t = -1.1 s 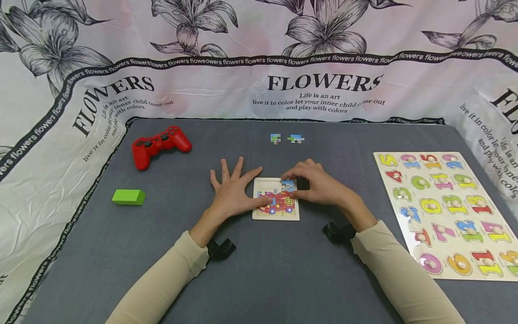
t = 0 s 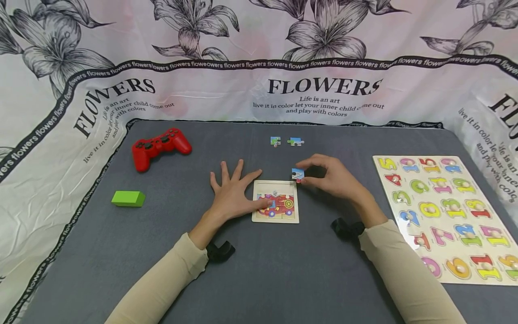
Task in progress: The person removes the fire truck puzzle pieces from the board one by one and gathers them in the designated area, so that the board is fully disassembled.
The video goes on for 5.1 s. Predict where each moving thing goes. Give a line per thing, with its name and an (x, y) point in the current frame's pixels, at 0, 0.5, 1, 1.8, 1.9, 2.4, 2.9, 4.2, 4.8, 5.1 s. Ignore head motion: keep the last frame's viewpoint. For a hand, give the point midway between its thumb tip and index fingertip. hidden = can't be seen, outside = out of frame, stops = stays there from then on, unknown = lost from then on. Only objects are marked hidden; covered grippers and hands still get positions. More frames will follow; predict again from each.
blue sky puzzle piece with a red corner: (298, 175) (318, 160) (319, 150) (313, 145) stops
right hand: (303, 175) (322, 160) (323, 149) (317, 145) (317, 144) (318, 142) (316, 143) (301, 155) (275, 192) (270, 199)

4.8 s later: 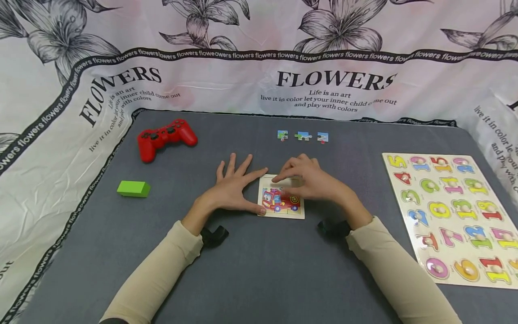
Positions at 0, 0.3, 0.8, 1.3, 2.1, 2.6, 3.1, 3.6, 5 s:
pink and white truck cab puzzle piece: (268, 194) (268, 194) (268, 196) (269, 195) (270, 194) (269, 195) (269, 195) (270, 193) (286, 165)
right hand: (282, 188) (276, 194) (277, 195) (277, 193) (276, 193) (275, 195) (274, 195) (274, 191) (289, 164)

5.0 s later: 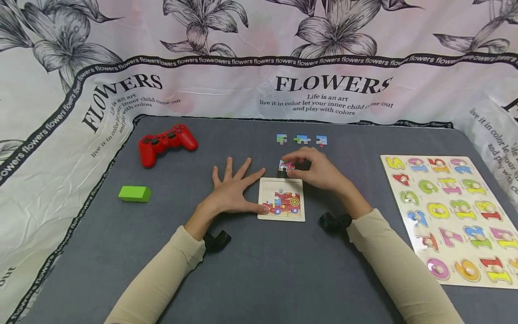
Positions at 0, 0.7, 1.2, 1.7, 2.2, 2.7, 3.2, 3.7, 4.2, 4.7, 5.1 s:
pink and white truck cab puzzle piece: (286, 167) (283, 158) (283, 156) (282, 154) stops
right hand: (289, 167) (286, 157) (288, 157) (288, 153) (288, 151) (292, 153) (297, 171) (288, 193) (285, 195) stops

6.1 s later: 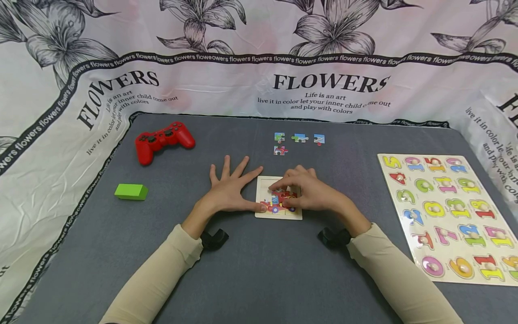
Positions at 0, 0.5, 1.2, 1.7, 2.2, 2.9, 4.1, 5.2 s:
red puzzle piece with a blue patch: (278, 197) (278, 194) (289, 183) (303, 164) (301, 158) (299, 155) stops
right hand: (280, 198) (280, 194) (289, 182) (305, 164) (303, 157) (306, 152) (304, 152) (294, 188)

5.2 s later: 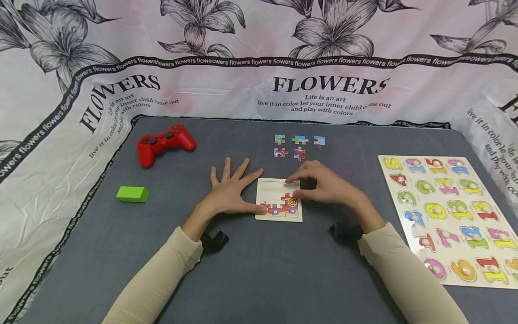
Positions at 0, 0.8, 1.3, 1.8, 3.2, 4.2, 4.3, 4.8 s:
red puzzle piece with a yellow hose reel: (291, 200) (291, 201) (291, 200) (290, 199) (311, 172) (319, 157) stops
right hand: (294, 190) (293, 201) (293, 202) (293, 202) (314, 173) (321, 158) (322, 157) (327, 156)

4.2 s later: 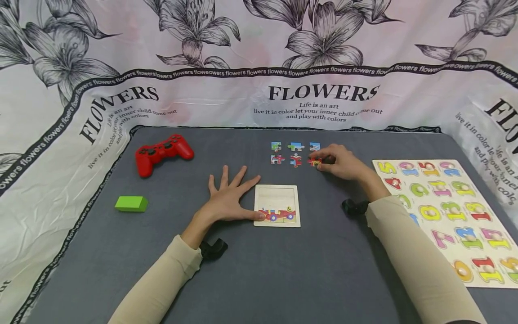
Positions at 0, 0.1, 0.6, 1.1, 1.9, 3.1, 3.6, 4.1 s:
right hand: (316, 163) (317, 162) (323, 161) (323, 161) (321, 162) (296, 195) (280, 205) (272, 213)

